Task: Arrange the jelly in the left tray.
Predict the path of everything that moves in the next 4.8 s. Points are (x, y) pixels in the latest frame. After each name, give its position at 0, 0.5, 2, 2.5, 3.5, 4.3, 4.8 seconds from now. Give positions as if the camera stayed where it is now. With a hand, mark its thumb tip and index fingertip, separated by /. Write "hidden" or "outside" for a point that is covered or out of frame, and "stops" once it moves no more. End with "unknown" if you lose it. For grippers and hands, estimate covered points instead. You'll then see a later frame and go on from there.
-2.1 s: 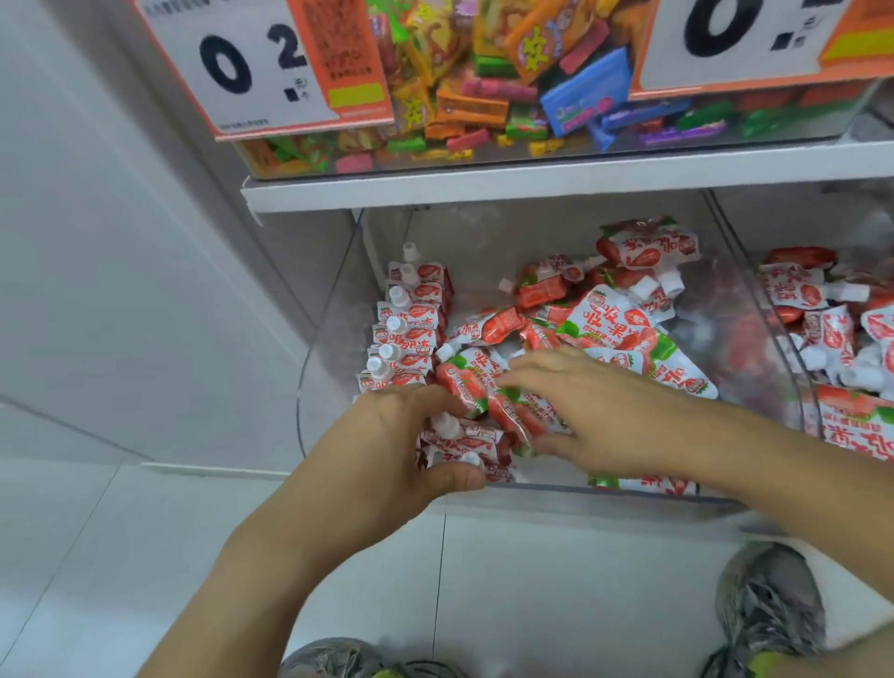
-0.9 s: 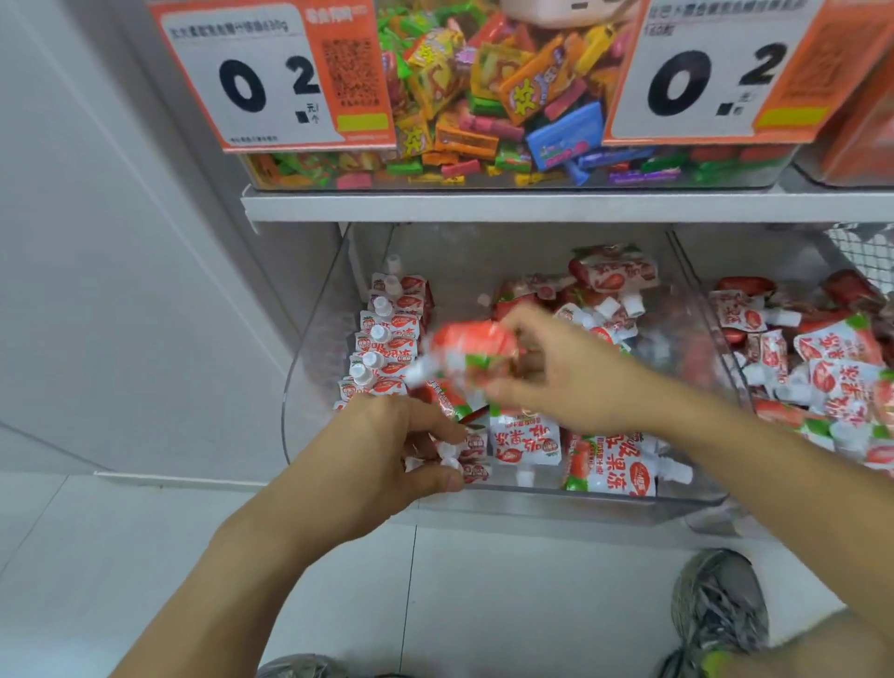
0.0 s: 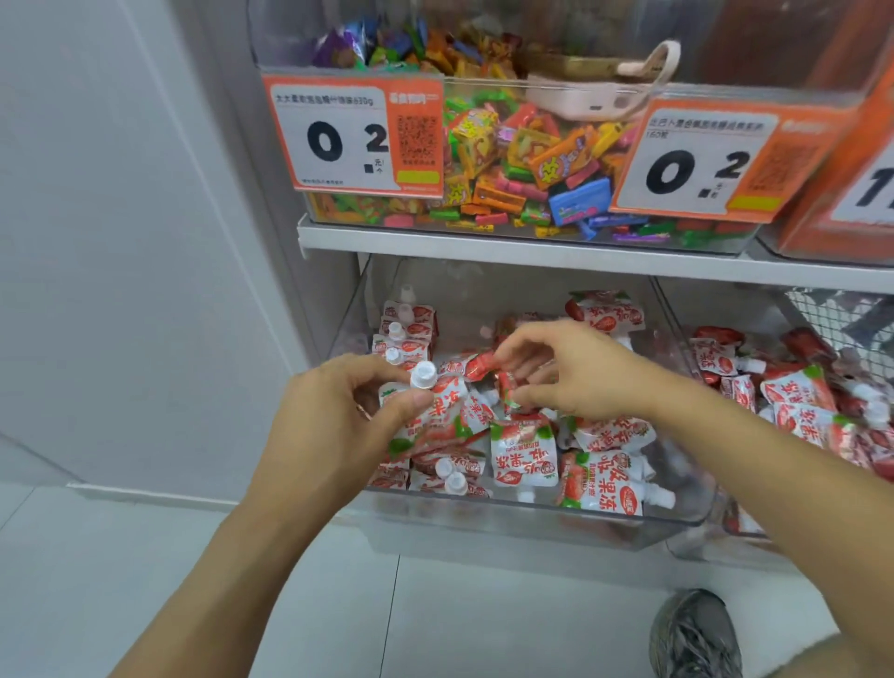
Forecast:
red and white jelly pouch: (426, 412) (408, 400) (436, 368) (466, 397) (468, 417) (468, 396) (473, 395)
red and white jelly pouch: (471, 412) (461, 410) (454, 438) stops
red and white jelly pouch: (524, 450) (524, 450) (524, 450) (524, 450) (525, 461) (553, 399) (516, 427)
red and white jelly pouch: (471, 366) (447, 326) stops
left hand: (432, 395)/(415, 389) (409, 377)/(392, 380) (431, 350)/(419, 345) (472, 412)/(458, 380) (481, 434)/(465, 380) (495, 404)/(478, 364) (485, 371)/(480, 403)
right hand: (508, 398)/(492, 365) (463, 428)/(444, 353) (475, 453)/(446, 433) (459, 404)/(460, 392) (509, 463)/(486, 403) (561, 408)/(556, 361) (490, 434)/(497, 413)

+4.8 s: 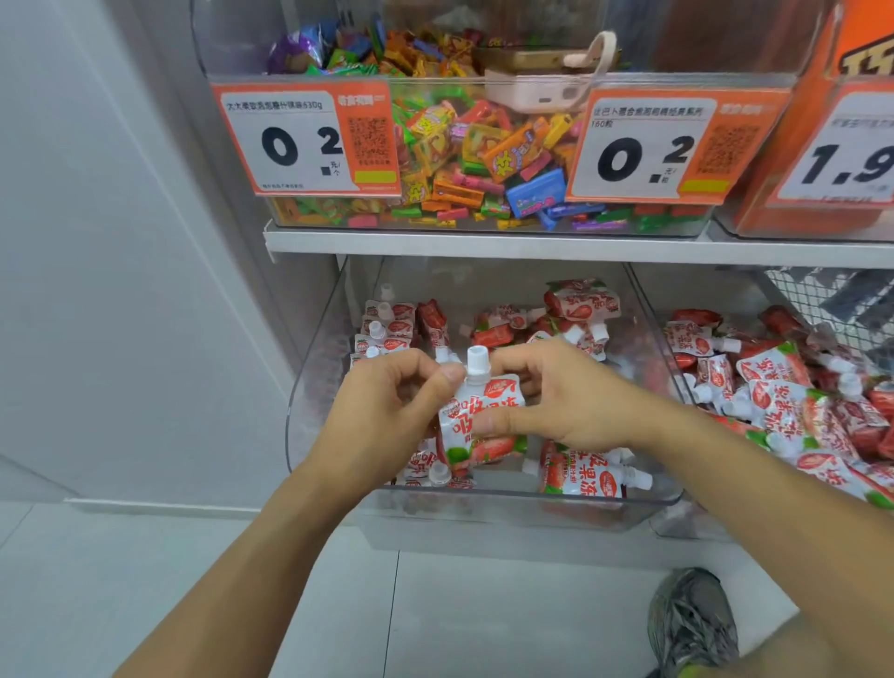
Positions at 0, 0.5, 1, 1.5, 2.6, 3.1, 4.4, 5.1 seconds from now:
red and white jelly pouch: (446, 389) (452, 390) (446, 394) (447, 408) (440, 408) stops
red and white jelly pouch: (482, 417) (544, 360) (557, 361) (475, 349) (433, 389) (444, 382) stops
red and white jelly pouch: (433, 324) (433, 324) (433, 324) (433, 324) (433, 324) (432, 322) (446, 363) (441, 362)
red and white jelly pouch: (492, 337) (492, 337) (492, 337) hidden hidden hidden hidden (455, 328)
left hand: (457, 364)/(454, 395) (459, 341)/(458, 326) (450, 369)/(451, 348) (442, 390)/(445, 386) (432, 423)/(421, 371) (468, 415)/(450, 363) (477, 380)/(444, 310) (463, 371)/(445, 344)
right hand: (464, 425)/(472, 405) (531, 366)/(550, 341) (536, 366)/(554, 344) (460, 343)/(461, 328) (446, 415)/(439, 383) (425, 342)/(447, 300) (442, 312)/(438, 340) (438, 291)/(462, 317)

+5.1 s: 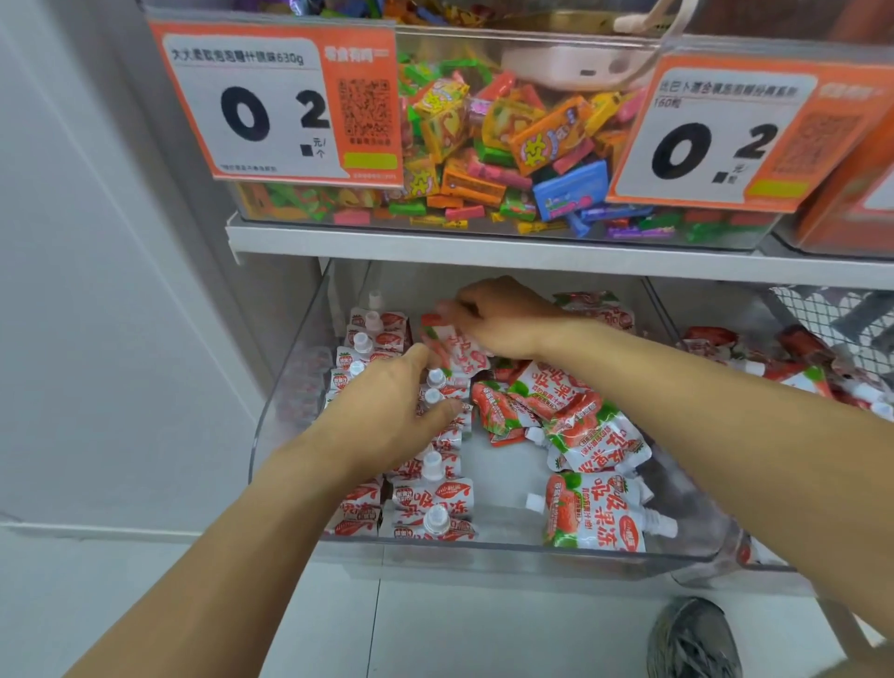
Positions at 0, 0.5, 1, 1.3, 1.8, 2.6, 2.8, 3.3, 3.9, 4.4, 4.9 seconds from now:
red and white jelly pouch: (454, 345) (449, 352) (425, 367) (445, 365) stops
red and white jelly pouch: (497, 343) (497, 343) (497, 343) (497, 343) (497, 343) (493, 336) (467, 307) (437, 342) (451, 346) stops
red and white jelly pouch: (500, 411) (500, 411) (500, 411) (500, 411) (500, 411) (500, 411) (500, 411) (500, 411) (498, 417) (506, 368) (448, 311)
left hand: (463, 396)/(441, 362) (455, 391)/(443, 357) (429, 397)/(408, 357) (468, 387)/(450, 335) (470, 383)/(450, 340) (469, 380)/(449, 336) (470, 380)/(447, 334) (458, 389)/(434, 324) (473, 383)/(445, 311) (469, 387)/(445, 313) (461, 391)/(435, 327)
right hand: (435, 302)/(460, 331) (426, 322)/(440, 333) (436, 367)/(436, 361) (474, 366)/(448, 346) (500, 377)/(533, 378) (494, 363)/(494, 329) (450, 327)/(469, 309) (440, 343)/(428, 334) (495, 430)/(472, 381) (517, 385)/(508, 350) (454, 316)/(457, 302)

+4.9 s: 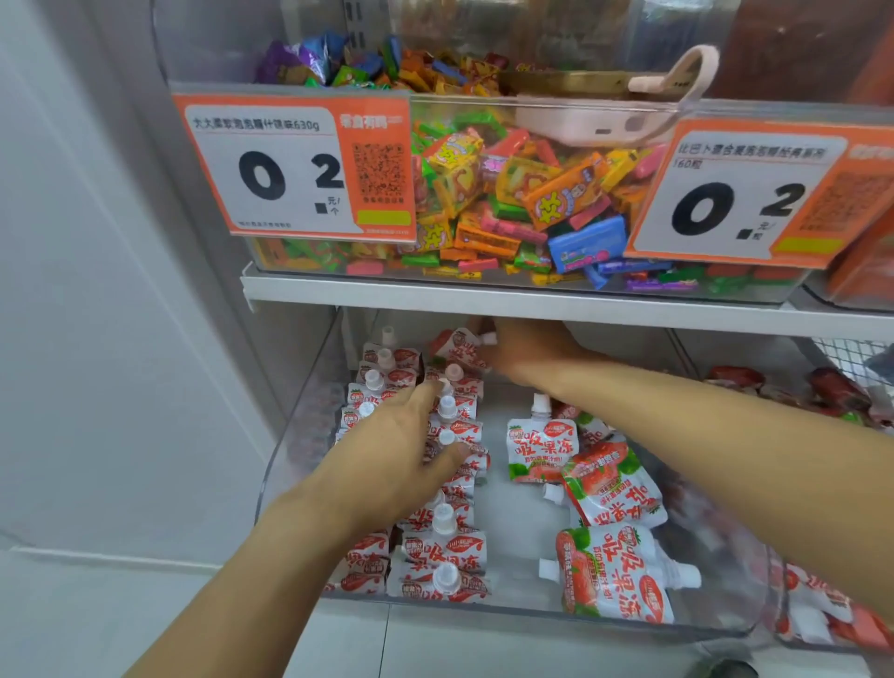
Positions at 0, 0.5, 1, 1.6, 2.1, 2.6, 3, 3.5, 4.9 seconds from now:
red and white jelly pouch: (461, 348) (453, 365) stops
red and white jelly pouch: (541, 449) (541, 449) (541, 449) (585, 434) (782, 486) (803, 526) (673, 559) (507, 472) (593, 557)
red and white jelly pouch: (613, 486) (613, 486) (613, 486) (613, 486) (625, 502) (577, 498) (583, 504) (450, 452) (556, 540)
red and white jelly pouch: (615, 577) (615, 577) (615, 577) (615, 577) (615, 577) (615, 577) (615, 577) (616, 584) (655, 603)
left hand: (473, 436)/(447, 367) (476, 438)/(455, 368) (478, 426)/(457, 385) (588, 490)/(571, 396) (653, 562)/(625, 475) (633, 523)/(581, 474) (665, 545)/(618, 496) (532, 489)/(482, 429) (614, 563)/(579, 536)
right hand: (467, 353)/(470, 338) (468, 352)/(447, 346) (457, 343)/(477, 369) (557, 435)/(559, 404) (745, 482)/(756, 457) (749, 496)/(753, 475) (625, 515)/(615, 475) (586, 566)/(519, 547) (645, 528)/(572, 448)

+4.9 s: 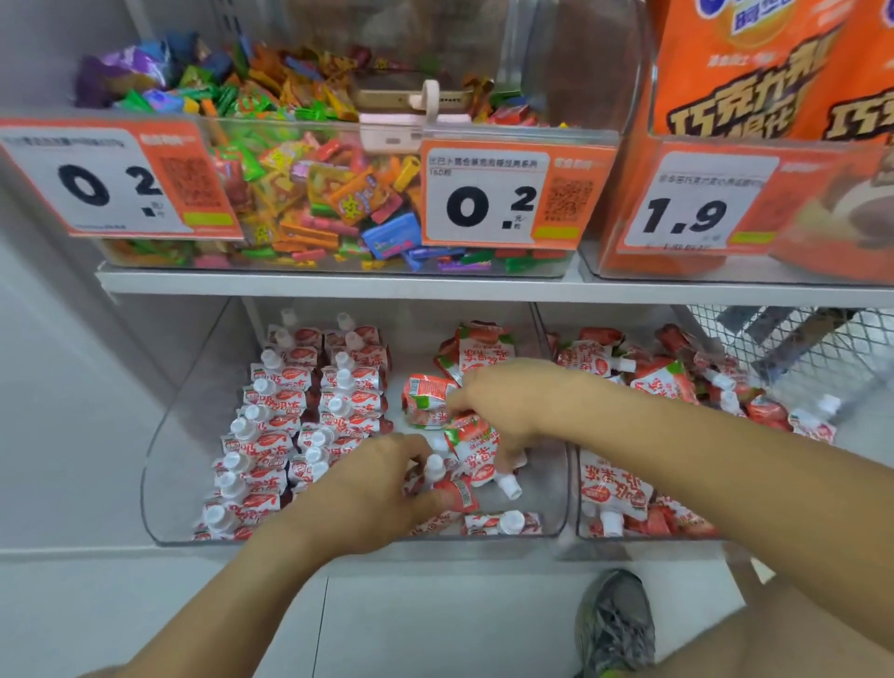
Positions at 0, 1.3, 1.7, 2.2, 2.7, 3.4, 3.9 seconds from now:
red and white jelly pouch: (447, 492) (452, 499) (452, 499) (452, 499) (456, 482) (499, 494) (499, 494)
red and white jelly pouch: (478, 450) (429, 434) (376, 425) (365, 410) (375, 417) (398, 407) (403, 409)
red and white jelly pouch: hidden (487, 453) (484, 453) (411, 434) (448, 446) (493, 461) (493, 461)
left hand: (460, 495)/(440, 477) (427, 433)/(418, 426) (384, 419)/(371, 411) (371, 404)/(355, 399) (378, 409)/(364, 404) (396, 399)/(389, 397) (402, 397)/(394, 396)
right hand: (503, 467)/(453, 407) (459, 441)/(434, 406) (482, 461)/(436, 429) (429, 451)/(444, 421) (431, 527)/(414, 474) (462, 413)/(479, 402) (481, 437)/(483, 407)

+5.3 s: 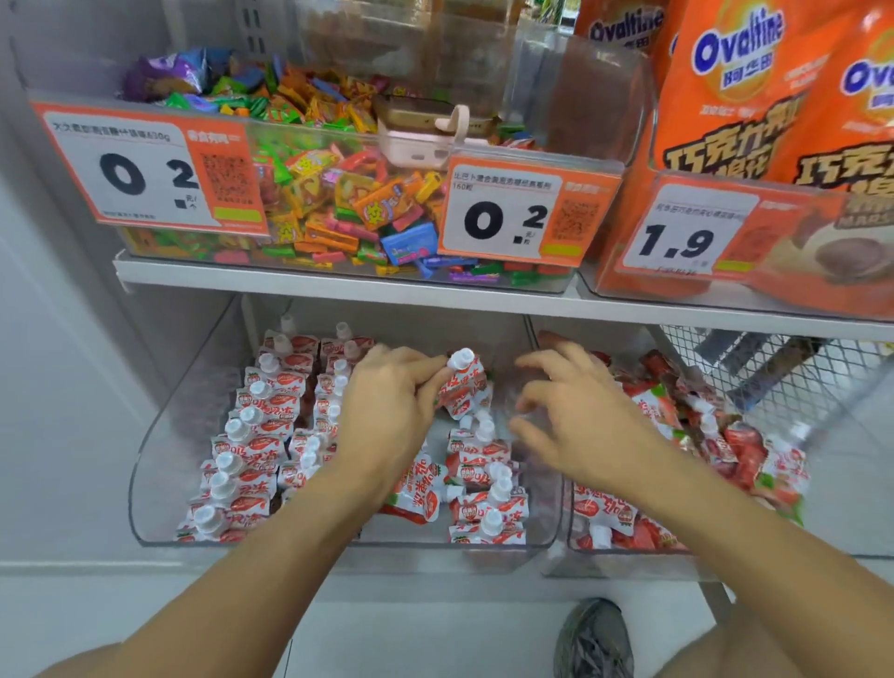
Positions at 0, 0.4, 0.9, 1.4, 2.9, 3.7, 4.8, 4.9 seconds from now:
red and white jelly pouch: (462, 384) (484, 438) (486, 428) (486, 424) (489, 425) (489, 430) (496, 421) (496, 421)
red and white jelly pouch: (414, 397) (414, 397) (414, 397) (414, 397) (414, 397) (414, 428) (400, 416) (400, 416)
red and white jelly pouch: (455, 356) (455, 356) (478, 383) (471, 381) (467, 377) (452, 355) (461, 354) (460, 354)
left hand: (449, 366)/(451, 361) (467, 416)/(487, 413) (454, 403)/(481, 355) (449, 419)/(471, 353) (486, 388)/(489, 366) (438, 405)/(434, 401) (449, 338)/(432, 328) (465, 346)/(450, 348)
right hand: (510, 418)/(518, 413) (506, 417)/(496, 371) (496, 411)/(483, 403) (501, 409)/(481, 400) (501, 408)/(481, 396) (506, 410)/(488, 406) (529, 377)/(551, 366) (528, 378)/(551, 363)

